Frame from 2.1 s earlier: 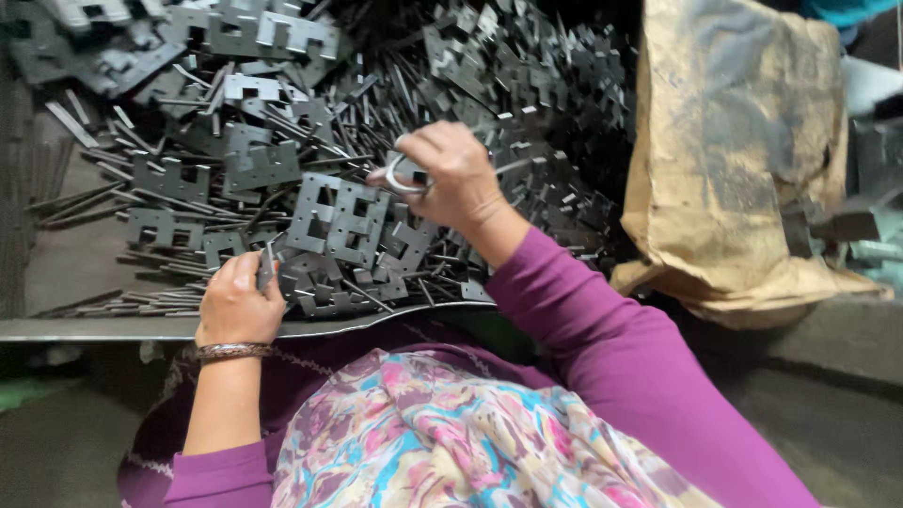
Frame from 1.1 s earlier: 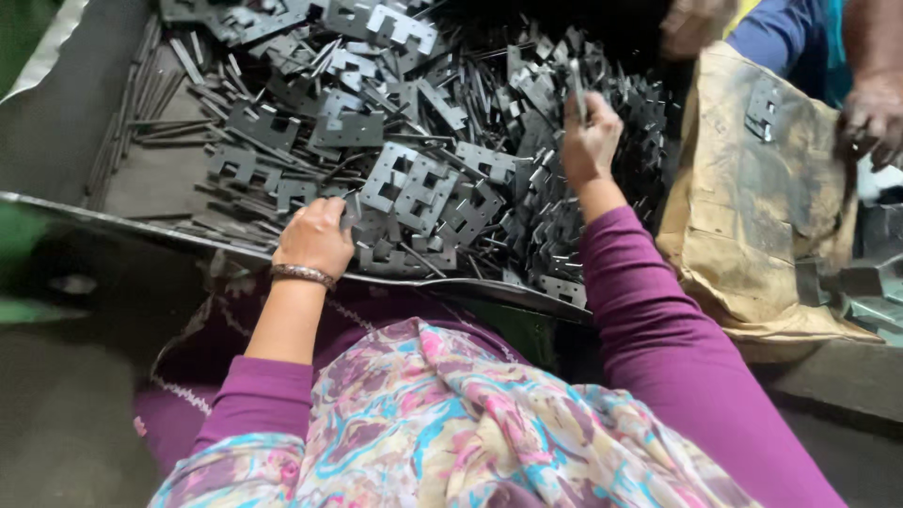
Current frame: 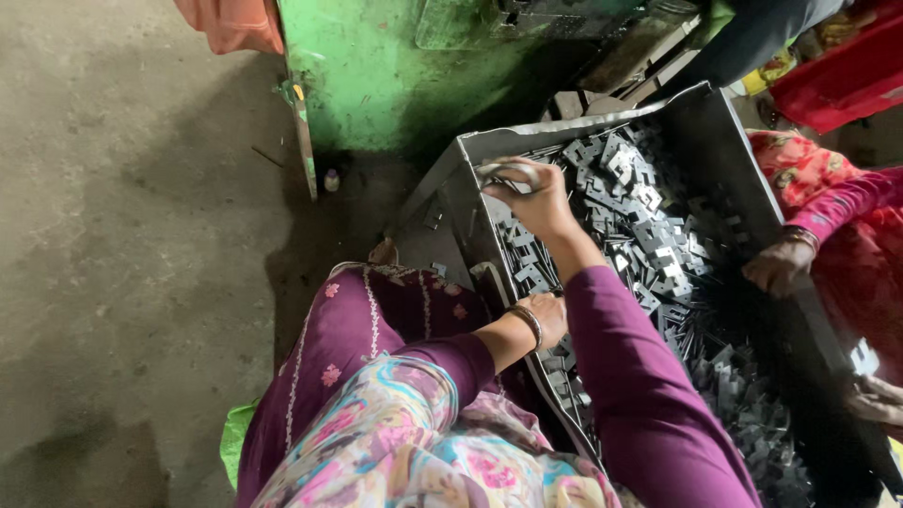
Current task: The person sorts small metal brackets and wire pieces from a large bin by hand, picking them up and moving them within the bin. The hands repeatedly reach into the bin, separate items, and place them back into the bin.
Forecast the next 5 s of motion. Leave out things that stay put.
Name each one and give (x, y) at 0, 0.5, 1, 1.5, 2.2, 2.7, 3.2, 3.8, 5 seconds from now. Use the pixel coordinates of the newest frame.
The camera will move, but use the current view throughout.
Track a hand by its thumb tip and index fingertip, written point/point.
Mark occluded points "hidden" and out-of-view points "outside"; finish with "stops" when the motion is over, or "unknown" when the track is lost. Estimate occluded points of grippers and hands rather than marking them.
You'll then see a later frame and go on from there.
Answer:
bent metal wire loop: (508, 176) (677, 338) (530, 195) stops
notched steel hinge plate: hidden hidden (561, 286) (592, 310) (585, 337) (730, 437) outside outside hidden
notched steel hinge plate: hidden hidden hidden (666, 423) (663, 388) (735, 449) outside outside hidden
notched steel hinge plate: hidden hidden hidden hidden hidden hidden hidden (632, 326) (620, 385)
notched steel hinge plate: hidden hidden hidden hidden hidden hidden hidden (679, 399) (708, 431)
left hand: (553, 327)/(561, 323) (543, 318)/(545, 316) (553, 296)/(549, 290) (585, 322)/(574, 306) (584, 315)/(599, 320) (585, 369)/(598, 331) (552, 337)/(550, 320) (595, 291)/(588, 299) (577, 389)/(577, 371)
right hand: (487, 193)/(486, 166) (639, 343)/(654, 321) (663, 448)/(683, 437) (661, 434)/(669, 424) (648, 394)/(684, 364) (726, 476)/(739, 452) unknown

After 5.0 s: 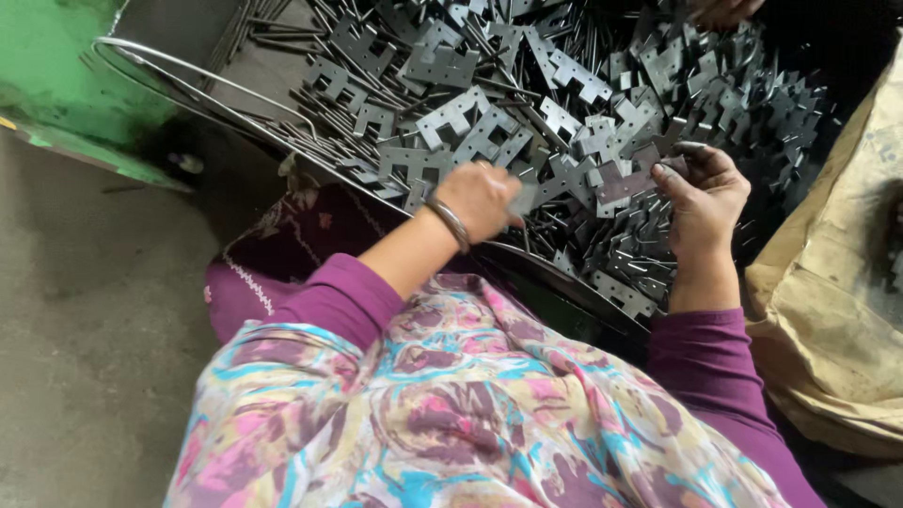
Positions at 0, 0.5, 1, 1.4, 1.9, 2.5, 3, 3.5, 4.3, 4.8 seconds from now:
notched steel hinge plate: (516, 198) (433, 149) (568, 180) outside (889, 241) (889, 241) hidden hidden hidden hidden
notched steel hinge plate: (631, 176) (651, 182) (580, 181) outside (889, 241) (889, 241) hidden hidden hidden hidden
notched steel hinge plate: hidden hidden hidden hidden (481, 131) (559, 225) (509, 182) (762, 177) (891, 270) (891, 270)
notched steel hinge plate: hidden hidden hidden hidden (611, 160) (673, 161) (603, 173) (761, 187) (891, 270) (891, 270)
notched steel hinge plate: hidden hidden hidden hidden hidden hidden hidden hidden (523, 143) (567, 212)
notched steel hinge plate: hidden hidden hidden hidden hidden hidden hidden hidden (593, 179) (672, 174)
left hand: (509, 216)/(500, 197) (448, 123)/(461, 125) (546, 216)/(543, 186) (508, 212)/(521, 207) (488, 125)/(498, 92) (538, 227)/(550, 226) (507, 165)/(527, 157) (575, 194)/(547, 151) (532, 124)/(542, 130) (545, 213)/(557, 203)
right hand: (658, 172)/(675, 150) (664, 173)/(669, 151) (596, 218)/(590, 177) (886, 260)/(900, 238) (589, 201)/(601, 159) (700, 159)/(717, 137) (586, 188)/(604, 137) (765, 203)/(774, 172) (586, 219)/(616, 156) (670, 190)/(692, 148)

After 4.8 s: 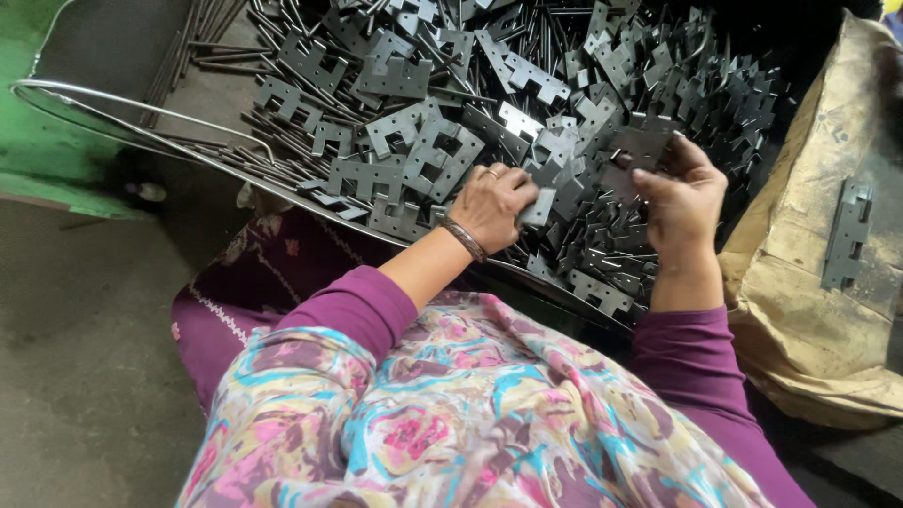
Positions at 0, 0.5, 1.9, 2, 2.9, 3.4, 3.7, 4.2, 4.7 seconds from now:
notched steel hinge plate: (536, 202) (514, 194) (850, 213) (850, 213) (850, 213) (850, 213) (850, 213) hidden hidden
notched steel hinge plate: (638, 155) (523, 198) (850, 213) (850, 213) (850, 213) (850, 213) (850, 213) hidden hidden
notched steel hinge plate: hidden hidden (500, 215) (508, 214) (520, 171) (734, 214) (851, 237) (851, 237) hidden
notched steel hinge plate: hidden hidden (548, 185) (543, 184) (532, 166) (739, 212) (851, 237) (851, 237) hidden
notched steel hinge plate: hidden hidden hidden hidden (431, 147) (431, 147) (429, 146) (427, 122) (332, 107)
notched steel hinge plate: hidden hidden hidden hidden hidden hidden hidden (567, 139) (605, 140)
left hand: (516, 204)/(527, 192) (513, 147)/(538, 164) (484, 215)/(484, 215) (491, 219)/(495, 216) (514, 214)/(505, 173) (434, 216)/(448, 208) (450, 207)/(460, 205) (432, 149)/(441, 126) (377, 131)/(372, 90)
right hand: (637, 172)/(656, 129) (530, 212)/(532, 165) (550, 200)/(561, 164) (550, 209)/(557, 170) (560, 194)/(554, 157) (852, 211)/(865, 195) (629, 174)/(634, 142) (568, 153)/(570, 138) (628, 141)/(625, 136)

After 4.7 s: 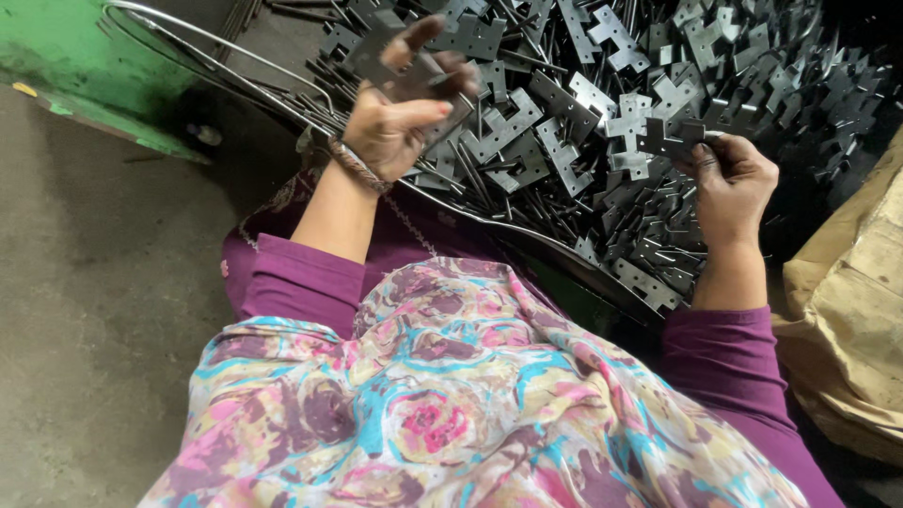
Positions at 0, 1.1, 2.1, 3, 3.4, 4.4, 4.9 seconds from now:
notched steel hinge plate: (406, 73) (529, 162) outside hidden hidden hidden hidden
notched steel hinge plate: (672, 140) (543, 158) outside hidden hidden hidden hidden
notched steel hinge plate: hidden hidden (509, 123) (450, 79) (502, 134) (699, 147) outside
notched steel hinge plate: hidden hidden (644, 146) (660, 178) (650, 181) (699, 155) outside
left hand: (442, 105)/(444, 61) (504, 125)/(540, 139) (474, 177)/(494, 142) (444, 116)/(452, 55) (511, 151)/(498, 129) (557, 204)/(563, 169) (519, 201)/(525, 184)
right hand: (697, 143)/(694, 138) (540, 198)/(549, 146) (635, 155)/(670, 122) (651, 168)/(648, 155) (645, 182)/(642, 162) (717, 183)/(721, 149) outside

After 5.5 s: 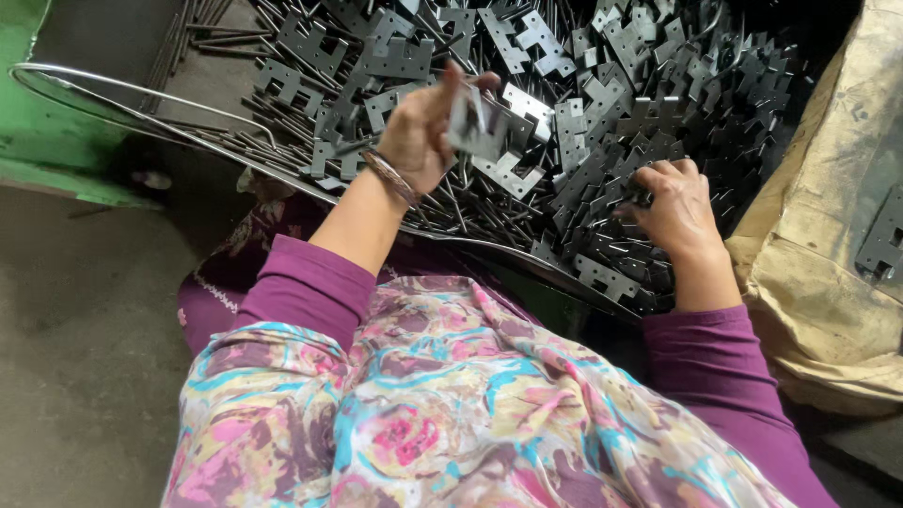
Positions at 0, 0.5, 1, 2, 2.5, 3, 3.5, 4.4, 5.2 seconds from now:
notched steel hinge plate: (480, 123) (281, 80) stops
notched steel hinge plate: hidden (476, 187) (426, 135) (450, 128) (504, 177) outside (880, 227) (880, 227) hidden
notched steel hinge plate: (638, 186) (628, 158) (601, 180) (653, 174) (516, 177) outside (880, 227) (880, 227) hidden
notched steel hinge plate: hidden hidden hidden hidden hidden (495, 175) (464, 134) (459, 194) (495, 172)
notched steel hinge plate: hidden hidden hidden hidden (660, 193) (660, 193) (660, 193) (684, 169) (506, 177)
left hand: (450, 77)/(491, 95) (489, 188)/(473, 144) (423, 132)/(428, 122) (470, 143)/(478, 142) (478, 133)/(521, 140) (475, 206)/(501, 149) (469, 131)/(466, 113) (447, 192)/(463, 187) (487, 137)/(513, 133)
right hand: (619, 213)/(636, 183) (662, 153)/(672, 152) (634, 157)/(638, 149) (656, 152)/(653, 145) (532, 204)/(539, 139) (848, 183)/(870, 155) (698, 164)/(734, 137) (672, 177)/(686, 156) (525, 201)/(518, 159)

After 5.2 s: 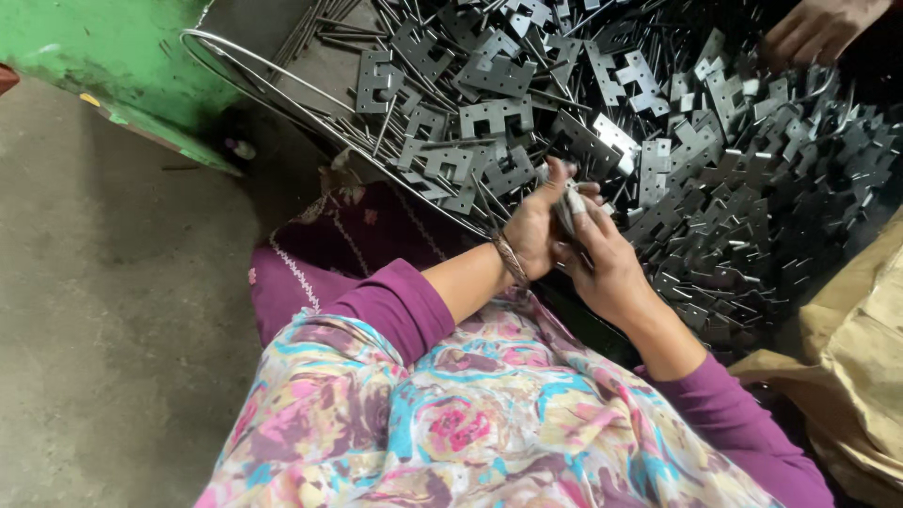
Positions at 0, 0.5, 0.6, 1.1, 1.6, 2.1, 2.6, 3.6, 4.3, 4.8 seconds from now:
notched steel hinge plate: (567, 205) outside outside outside hidden hidden hidden hidden hidden hidden
notched steel hinge plate: (574, 212) outside outside outside hidden hidden hidden hidden hidden hidden
notched steel hinge plate: hidden hidden hidden hidden (475, 121) (474, 166) (476, 168) (527, 226) outside outside
notched steel hinge plate: hidden hidden hidden hidden (687, 251) (709, 237) (707, 205) (532, 231) outside outside
notched steel hinge plate: hidden hidden hidden hidden hidden hidden hidden (492, 180) (490, 175) (548, 185)
left hand: (560, 171)/(583, 172) (421, 186)/(382, 124) (422, 190)/(385, 139) (507, 185)/(509, 174) (476, 96)/(496, 79) (481, 218)/(488, 211) (495, 158)/(499, 158) (509, 191)/(559, 203) (477, 196)/(460, 150) (544, 175)/(544, 180)
right hand: (586, 238)/(587, 197) outside outside (690, 245)/(730, 215) (667, 251)/(684, 248) (712, 246)/(721, 221) (704, 225)/(716, 203) (533, 292)/(525, 229) outside (672, 223)/(689, 180)

